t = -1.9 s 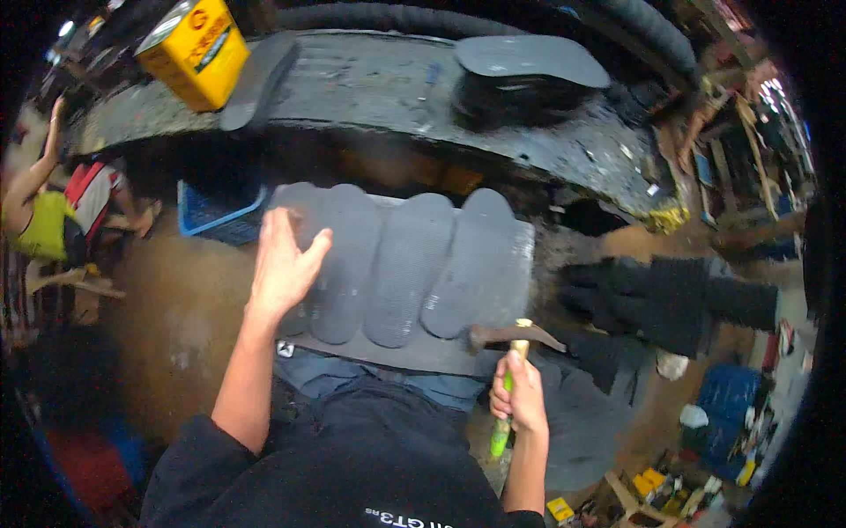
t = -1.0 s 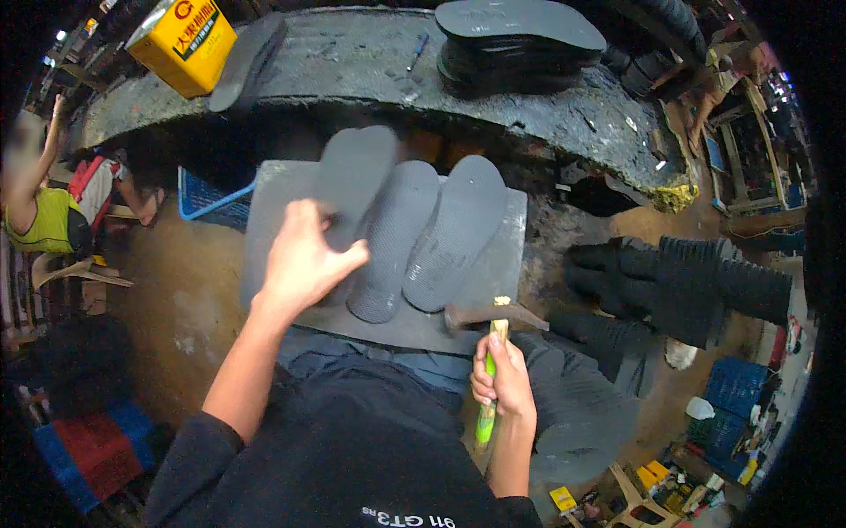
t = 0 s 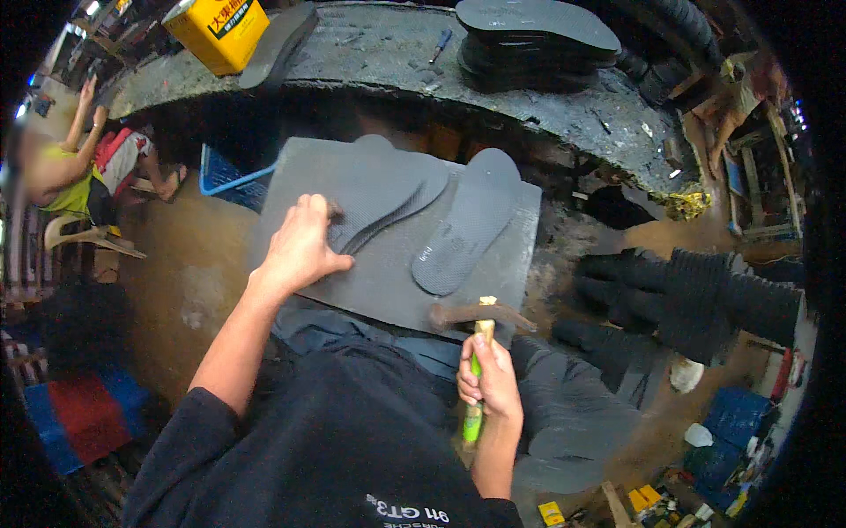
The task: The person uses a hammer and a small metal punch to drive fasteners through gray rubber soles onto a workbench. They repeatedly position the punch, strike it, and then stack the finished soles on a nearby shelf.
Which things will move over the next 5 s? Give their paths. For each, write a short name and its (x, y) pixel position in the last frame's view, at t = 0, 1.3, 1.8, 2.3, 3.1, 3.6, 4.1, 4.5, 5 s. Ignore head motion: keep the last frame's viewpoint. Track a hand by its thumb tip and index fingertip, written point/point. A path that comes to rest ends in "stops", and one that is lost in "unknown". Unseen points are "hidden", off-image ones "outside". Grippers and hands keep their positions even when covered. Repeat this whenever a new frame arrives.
hammer with green handle: (480, 350) (483, 359) (480, 353) (493, 333) (522, 339) (516, 338) (528, 324) (520, 326) (469, 285)
rusty metal chisel punch: (333, 215) (445, 234) outside (513, 64) (430, 210) (342, 215) (255, 220) (270, 226) (258, 219)
gray rubber sole: (364, 195) (486, 214) outside outside stops
gray rubber sole: (386, 205) (495, 225) (571, 15) hidden hidden hidden hidden hidden hidden
gray rubber sole: (390, 215) (495, 230) (569, 18) hidden hidden hidden hidden hidden hidden
gray rubber sole: (468, 220) (490, 235) (560, 32) hidden hidden hidden hidden hidden hidden
gray rubber sole: (276, 45) (276, 45) (276, 45) (282, 51) (463, 205) (371, 188) (276, 199) (292, 198) (287, 212)
gray rubber sole: hidden hidden hidden (286, 50) (464, 202) (375, 186) (321, 202) stops
gray rubber sole: hidden hidden hidden (290, 55) (472, 215) (407, 212) stops
gray rubber sole: hidden hidden hidden (293, 57) (476, 220) (468, 237) stops
left hand: (351, 261)/(332, 215) (435, 279)/(439, 220) (549, 31)/outside (305, 56)/(281, 29) (458, 256)/(425, 212) (377, 232)/(347, 214) (281, 229)/(254, 213) (286, 232)/(265, 209) (279, 232)/(261, 208)
right hand: (481, 333)/(467, 355) (483, 343)/(468, 360) (479, 334)/(465, 349) (495, 322)/(476, 339) (532, 334)/(509, 343) (528, 328)/(507, 338) (543, 314)/(522, 326) (522, 308)/(512, 328) (459, 270)/(460, 292)

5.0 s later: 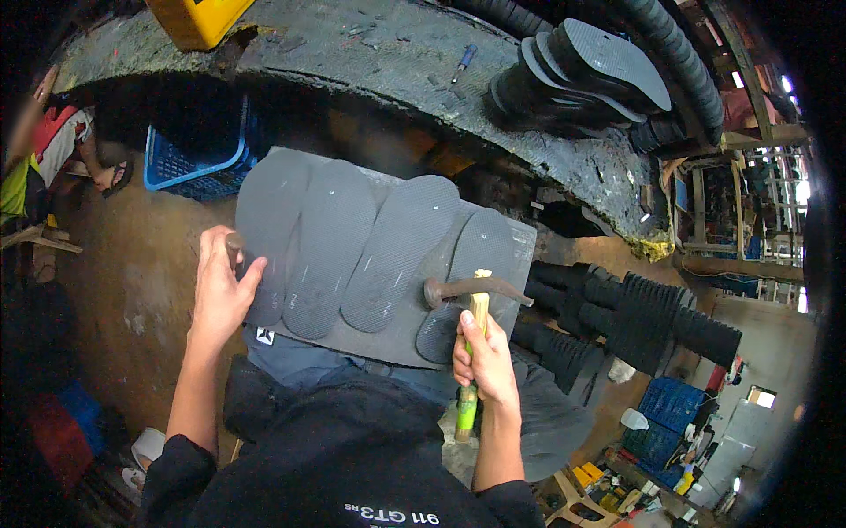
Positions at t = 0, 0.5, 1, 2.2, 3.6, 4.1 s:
hammer with green handle: (475, 327) (503, 365) (406, 342) (380, 345) (333, 341) (336, 342)
rusty metal chisel punch: (235, 247) (261, 255) (234, 253) (247, 253) (231, 261) (272, 271)
gray rubber sole: (270, 238) (293, 240) stops
left hand: (262, 262)/(239, 232) (269, 266)/(257, 250) (242, 253)/(247, 242) (250, 254)/(254, 242) (243, 255)/(256, 248) (282, 274)/(285, 264)
right hand: (466, 314)/(463, 332) (522, 350)/(505, 362) (385, 343)/(391, 342) (348, 350)/(364, 333) (314, 347)/(330, 336) (314, 355)/(343, 347)

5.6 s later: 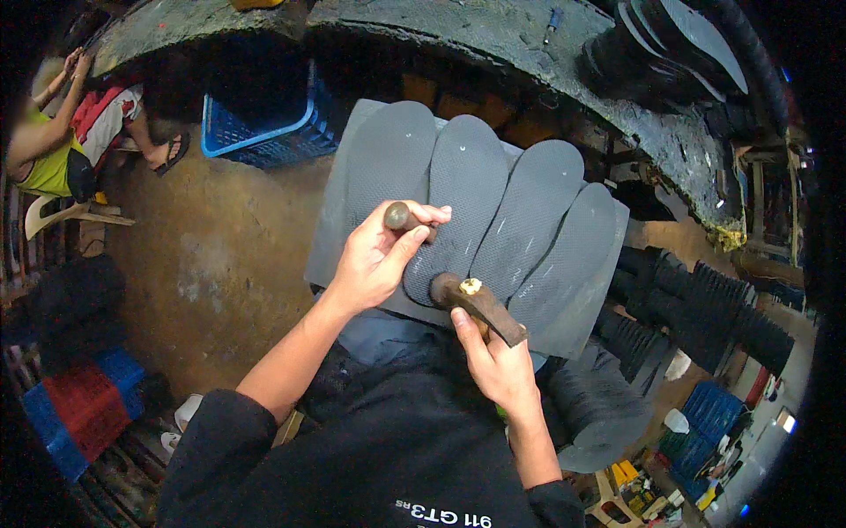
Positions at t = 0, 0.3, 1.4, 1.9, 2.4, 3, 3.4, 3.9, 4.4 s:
hammer with green handle: (478, 314) (480, 315) (482, 322) (474, 322) (515, 323) (478, 310) (528, 302) (522, 298) (570, 246)
rusty metal chisel punch: (410, 223) (402, 221) (395, 214) (439, 226) (466, 237) (426, 199) (474, 198) (476, 200) (502, 213)
left hand: (420, 229)/(427, 217) (416, 226)/(423, 215) (423, 220)/(433, 209) (449, 233)/(457, 223) (468, 242)/(476, 229) (437, 191)/(447, 184) (484, 200)/(492, 193) (491, 211)/(497, 201) (509, 219)/(512, 199)
right hand: (455, 316)/(462, 303) (458, 314)/(463, 304) (461, 325)/(480, 326) (453, 328)/(477, 333) (504, 342)/(506, 320) (462, 315)/(468, 296) (510, 296)/(515, 292) (508, 291)/(510, 286) (553, 268)/(554, 253)

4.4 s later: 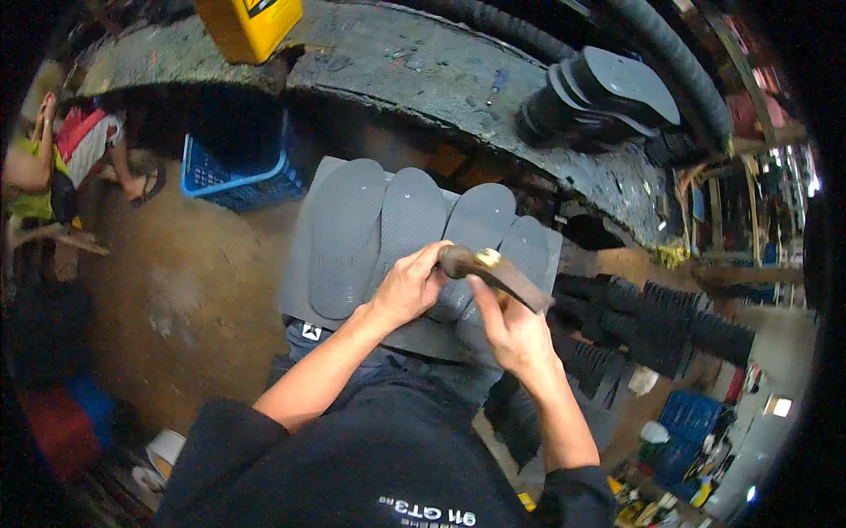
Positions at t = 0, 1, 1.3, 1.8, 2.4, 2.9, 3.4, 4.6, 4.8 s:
hammer with green handle: (497, 285) (462, 348) (461, 347) (460, 350) (524, 326) (501, 363) (500, 363) (492, 375) (493, 373)
rusty metal chisel punch: (446, 260) (448, 264) (448, 262) (449, 264) (479, 266) (466, 282) (475, 283) (497, 301) (492, 300)
left hand: (452, 265)/(454, 248) (455, 268)/(460, 259) (455, 268)/(460, 258) (461, 273)/(468, 266) (474, 278)/(480, 262) (473, 285)/(479, 278) (480, 290)/(488, 284) (498, 303)/(505, 296) (495, 305)/(503, 298)
right hand: (482, 303)/(486, 291) (445, 354)/(464, 355) (444, 354)/(464, 355) (444, 355)/(460, 357) (501, 335)/(511, 330) (485, 360)/(489, 351) (486, 359)/(488, 356) (476, 374)/(486, 377) (478, 374)/(488, 377)

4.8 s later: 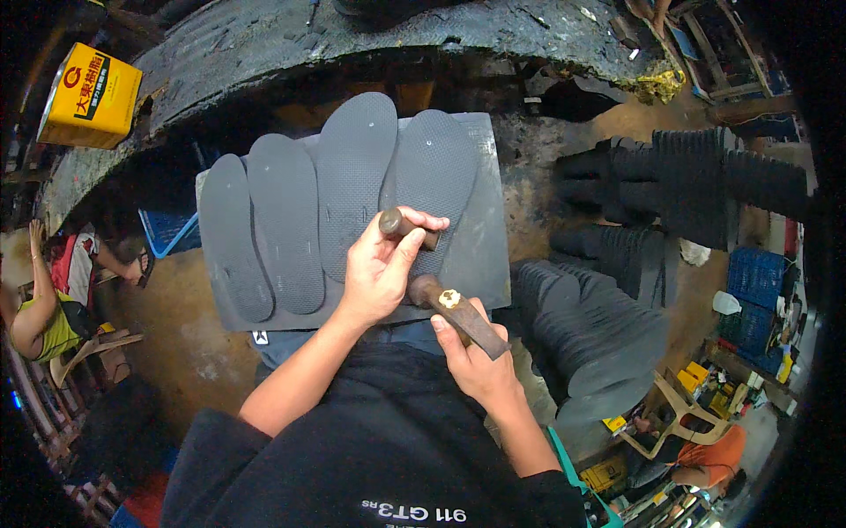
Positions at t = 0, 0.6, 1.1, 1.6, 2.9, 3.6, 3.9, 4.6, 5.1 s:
hammer with green handle: (459, 317) (579, 339) (468, 292) (480, 298) (558, 240) (346, 257) (295, 223) (264, 251) (312, 241)
rusty metal chisel punch: (407, 231) (448, 244) (421, 212) hidden (267, 44) stops
thin blue hole punch: (315, 9) (315, 9) (315, 9) (315, 9) (166, 194) (210, 188) (227, 178) (175, 192) (247, 166)
left hand: (418, 235)/(426, 221) (447, 256)/(456, 233) (432, 219)/(437, 203) (306, 10)/(284, 6) (175, 198)/(177, 187) (214, 187)/(213, 177) (231, 185)/(231, 176) (181, 185)/(183, 177) (251, 165)/(251, 156)
right hand: (437, 325)/(456, 324) (565, 362)/(550, 327) (451, 301)/(466, 286) (458, 300)/(469, 295) (561, 197)/(549, 227) (320, 267)/(335, 261) (279, 221)/(305, 237) (250, 271)/(266, 256) (291, 255)/(302, 237)

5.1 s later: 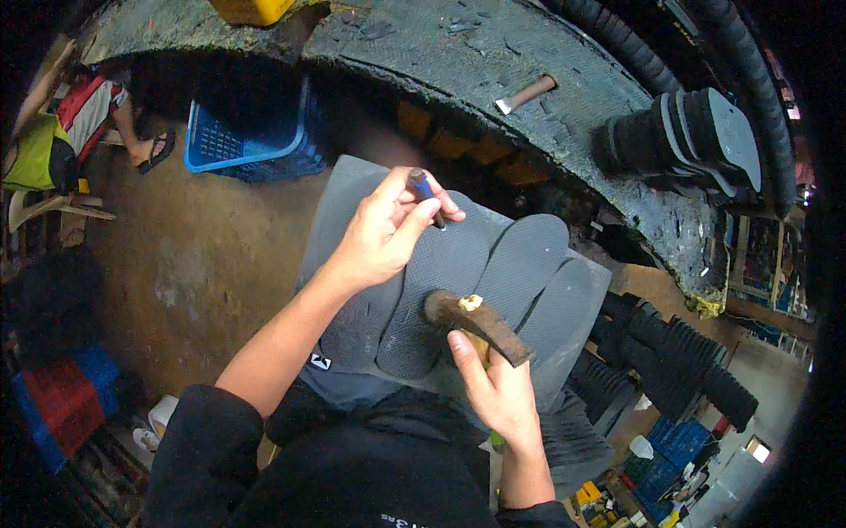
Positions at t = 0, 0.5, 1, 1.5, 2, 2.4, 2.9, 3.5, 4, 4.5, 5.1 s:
hammer with green handle: (478, 335) (686, 332) (463, 321) (547, 367) (581, 352) (734, 349) (528, 361) (572, 390) (716, 460) (562, 389) (526, 402)
thin blue hole punch: (427, 198) (451, 208) (394, 169) (555, 214) (563, 222) (574, 244) (585, 247) (589, 278) (593, 299) (559, 210) (281, 292)
gray rubber sole: (360, 290) (360, 290) (360, 290) (360, 290) (360, 290) (360, 290) (360, 290) (360, 290) (360, 290) (360, 290) (311, 236)
left hand: (434, 203)/(439, 192) (452, 221)/(454, 212) (411, 166)/(421, 162) (556, 218)/(558, 215) (555, 237)/(562, 232) (561, 258)/(568, 246) (583, 243)/(587, 240) (585, 288)/(591, 283) (580, 307)/(592, 296) (539, 206)/(542, 212) (337, 299)/(286, 267)
right hand: (454, 339)/(460, 317) (713, 339)/(650, 240) (444, 327)/(446, 309) (534, 363)/(522, 353) (582, 345)/(560, 350) (723, 326)/(700, 299) (511, 368)/(520, 355) (565, 383)/(557, 385) (711, 462)/(710, 397) (563, 382)/(548, 388) (539, 379)/(516, 398)

